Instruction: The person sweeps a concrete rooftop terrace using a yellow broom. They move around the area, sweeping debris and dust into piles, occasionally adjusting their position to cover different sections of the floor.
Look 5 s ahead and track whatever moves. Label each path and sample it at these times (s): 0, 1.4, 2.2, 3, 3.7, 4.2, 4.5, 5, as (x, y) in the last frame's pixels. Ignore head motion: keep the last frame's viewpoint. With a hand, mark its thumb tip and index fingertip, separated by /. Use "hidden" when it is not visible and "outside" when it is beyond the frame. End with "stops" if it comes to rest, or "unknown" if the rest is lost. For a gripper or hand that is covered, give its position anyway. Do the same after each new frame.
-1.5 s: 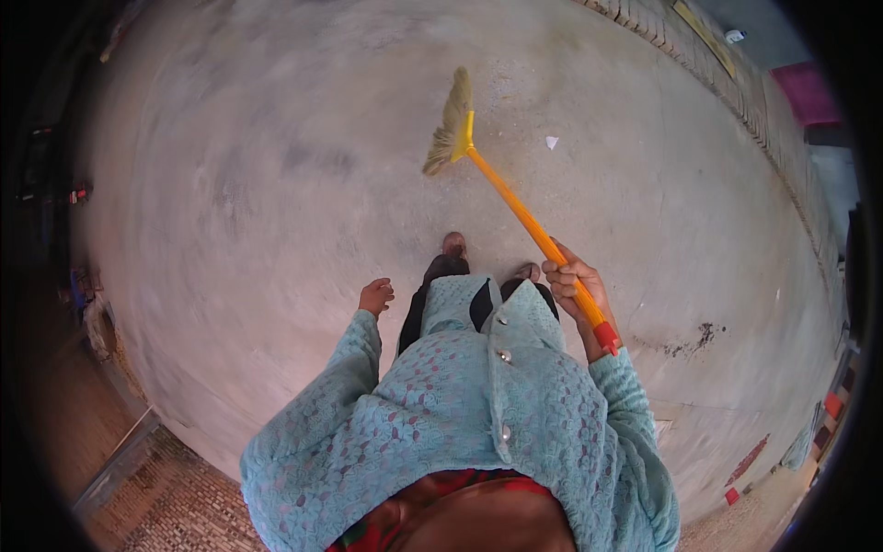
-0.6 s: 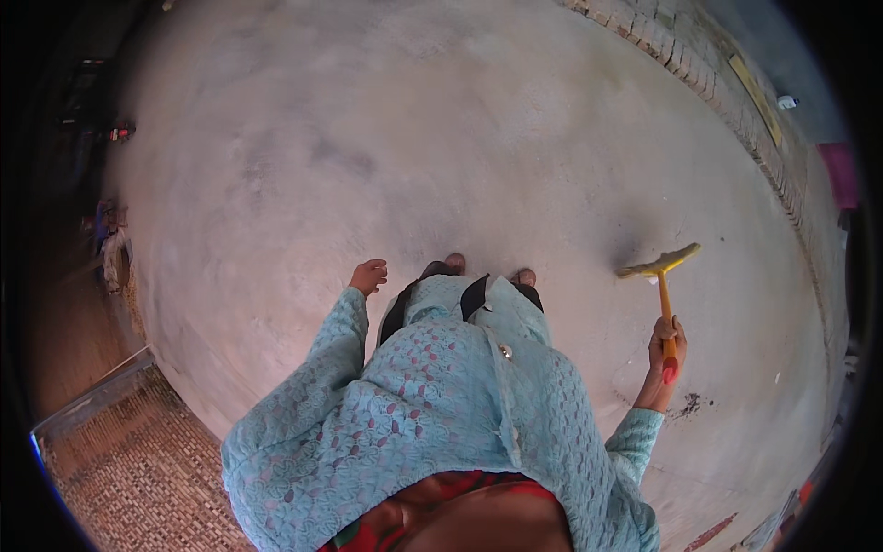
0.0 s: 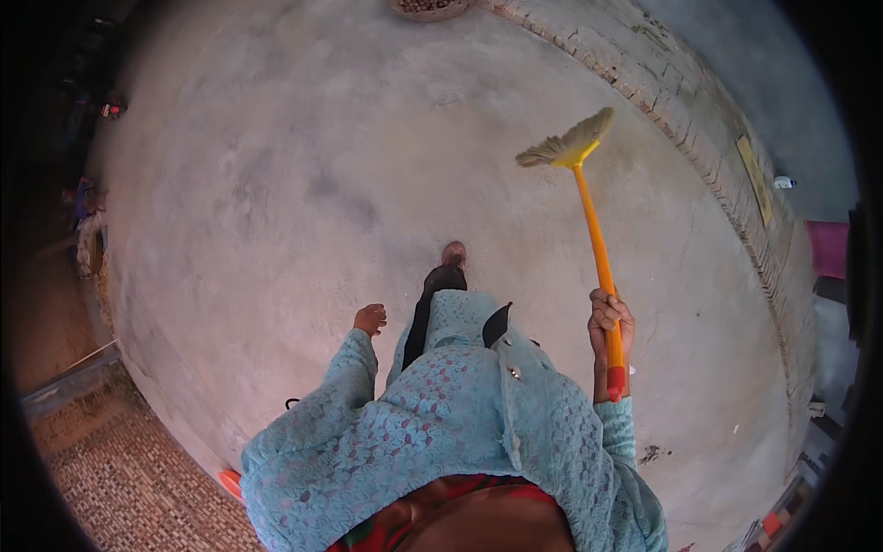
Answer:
yellow broom with orange handle: (592, 228) (656, 236) (687, 271) (631, 297) (727, 232) (639, 78) (636, 75) (728, 210)
left hand: (382, 313)/(386, 309) (401, 269)/(401, 269) (409, 265)/(409, 262) (459, 231)/(456, 225) (461, 221)/(461, 223) (503, 155)/(501, 158) (486, 153)/(481, 158) (569, 125)/(563, 126)
right hand: (614, 301)/(612, 282) (654, 315)/(654, 288) (675, 290)/(675, 283) (632, 359)/(630, 344) (720, 279)/(721, 263) (662, 119)/(654, 111) (646, 91)/(640, 90) (729, 246)/(728, 246)

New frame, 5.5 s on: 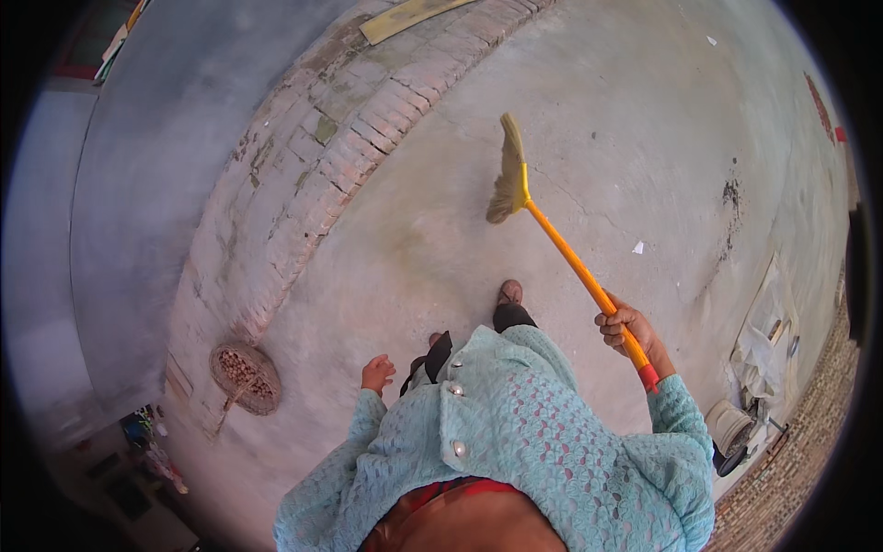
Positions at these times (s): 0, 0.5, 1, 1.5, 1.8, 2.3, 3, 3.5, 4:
yellow broom with orange handle: (557, 240) (601, 188) (526, 95) (543, 65) (626, 60) (613, 92) outside outside (663, 11)
left hand: (387, 363)/(387, 357) (382, 345)/(382, 341) (386, 254)/(388, 251) (383, 235)/(383, 233) (399, 185)/(398, 185) (432, 122)/(430, 124) (461, 48)/(461, 53) (456, 51)/(453, 57) (501, 13)/(499, 17)
right hand: (611, 321)/(599, 292) (633, 231)/(629, 214) (577, 156)/(569, 138) (581, 84)/(574, 84) (632, 79)/(631, 78) (656, 133)/(646, 133) (642, 13)/(638, 16) (638, 7)/(632, 7) (669, 27)/(669, 35)

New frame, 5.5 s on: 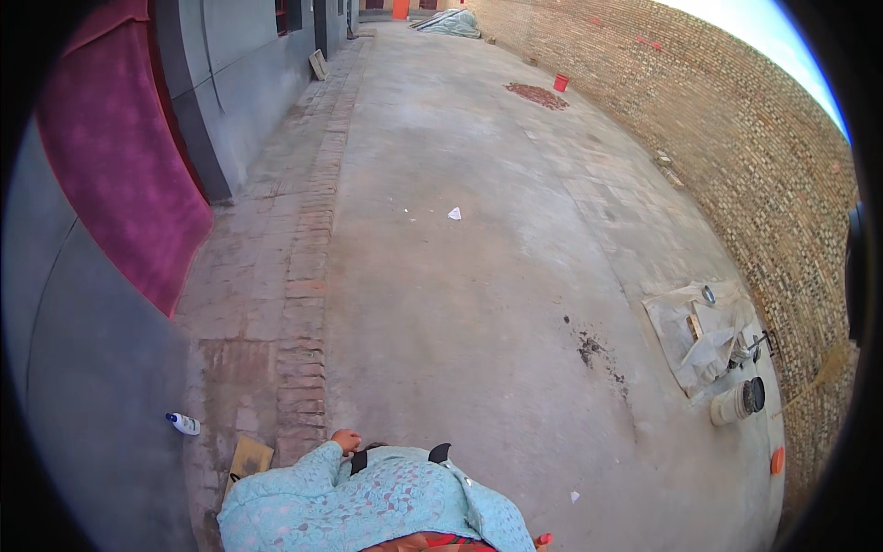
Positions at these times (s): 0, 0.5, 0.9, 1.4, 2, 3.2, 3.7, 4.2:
yellow broom with orange handle: (544, 540) (493, 447) (519, 387) (583, 505) (527, 454) outside (599, 488) (562, 385)
small white paper scrap: (575, 495) (575, 495) (575, 495) (575, 495) (575, 495) (575, 495) (574, 416) (563, 323)
left hand: (358, 440)/(361, 438) (342, 449)/(344, 448) (344, 453)/(346, 449) (359, 444)/(360, 441) (336, 453)/(338, 450) (349, 437)/(351, 436) (367, 440)/(369, 437) (349, 445)/(350, 442)
right hand: (529, 531)/(532, 535) (490, 449)/(492, 449) (534, 430)/(531, 428) (562, 523)/(563, 521) (504, 465)/(504, 465) outside (581, 497)/(579, 498) (553, 424)/(553, 412)

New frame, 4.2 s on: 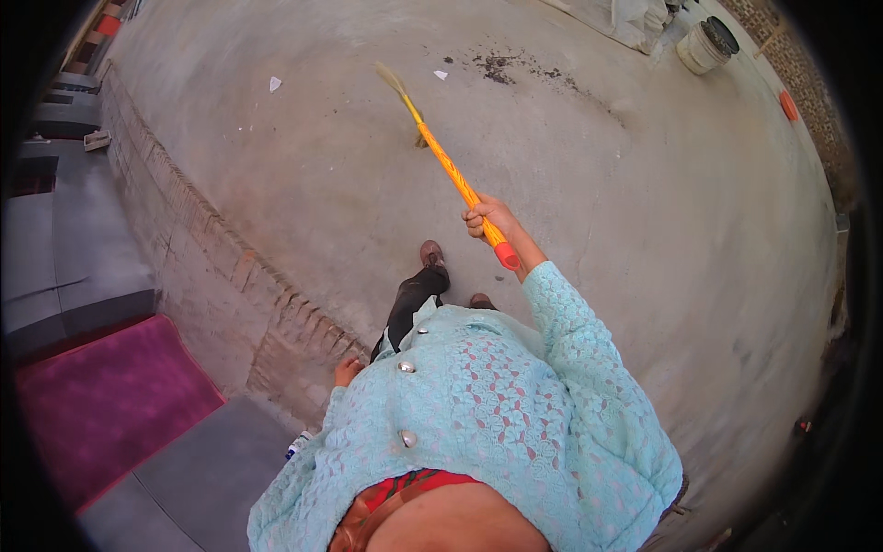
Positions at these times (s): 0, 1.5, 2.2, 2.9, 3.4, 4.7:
yellow broom with orange handle: (447, 163) (606, 121) (643, 60) (662, 114) (568, 32) (570, 28)
small white paper scrap: (440, 75) (365, 89) stops
left hand: (360, 360)/(360, 355) (433, 220)/(431, 220) (447, 147)/(445, 150) (486, 167)/(483, 170) (470, 159)/(466, 164) (469, 158)/(465, 162)
right hand: (473, 213)/(465, 197) (595, 144)/(594, 146) (683, 107)/(671, 103) (654, 131)/(656, 133) (578, 53)/(574, 52) (605, 76)/(597, 67)

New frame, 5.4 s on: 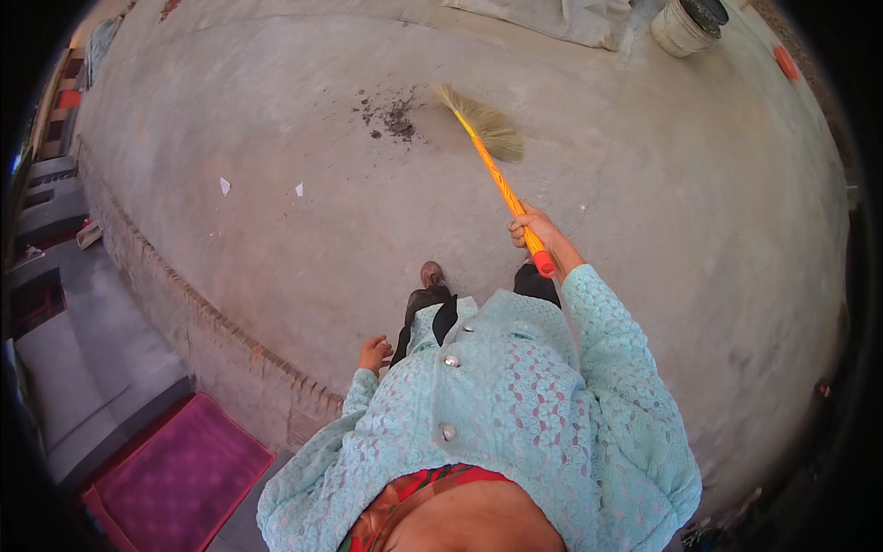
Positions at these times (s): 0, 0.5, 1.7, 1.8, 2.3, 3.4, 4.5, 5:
yellow broom with orange handle: (491, 166) (594, 173) (530, 69) (539, 63) (656, 102) outside outside outside
left hand: (384, 341)/(386, 336) (393, 299)/(394, 294) (427, 251)/(427, 249) (428, 245)/(429, 243) (425, 170)/(424, 169) (437, 123)/(436, 127) (450, 122)/(447, 125) (475, 136)/(474, 137)
right hand: (515, 224)/(510, 204) (599, 271)/(614, 234) (592, 132)/(574, 114) (601, 132)/(585, 113) (664, 109)/(664, 110) outside outside outside

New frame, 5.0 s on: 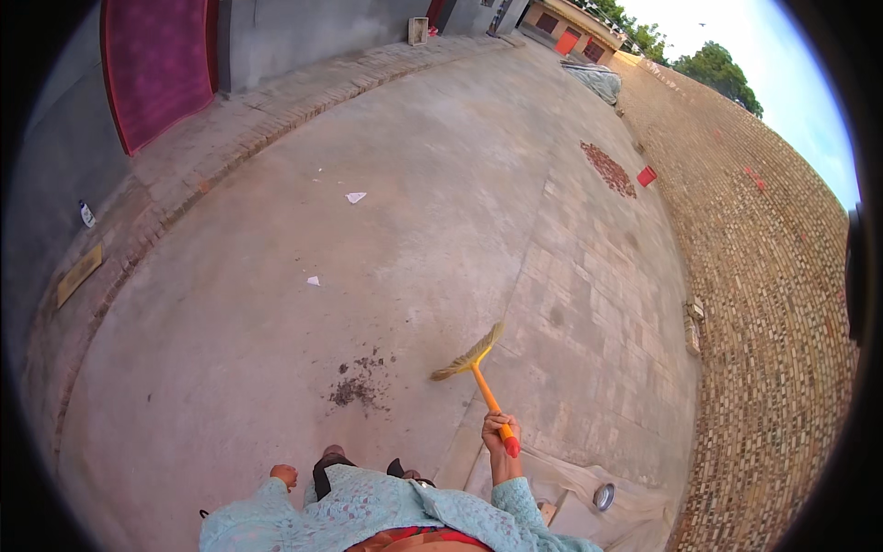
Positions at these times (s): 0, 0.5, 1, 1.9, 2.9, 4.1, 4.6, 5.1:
yellow broom with orange handle: (484, 386) (498, 416) (498, 397) (413, 482) (415, 458) (359, 476) (418, 367) (413, 452)
left hand: (297, 472)/(299, 470) (325, 469)/(326, 467) (336, 515)/(333, 511) outside (342, 544)/(339, 540) outside outside (340, 551)/(337, 546)
right hand: (506, 416)/(502, 414) (503, 426)/(500, 424) (502, 402)/(499, 402) (453, 479)/(443, 479) (462, 469)/(447, 460) (389, 479)/(383, 476) (435, 405)/(435, 381) (454, 471)/(438, 456)

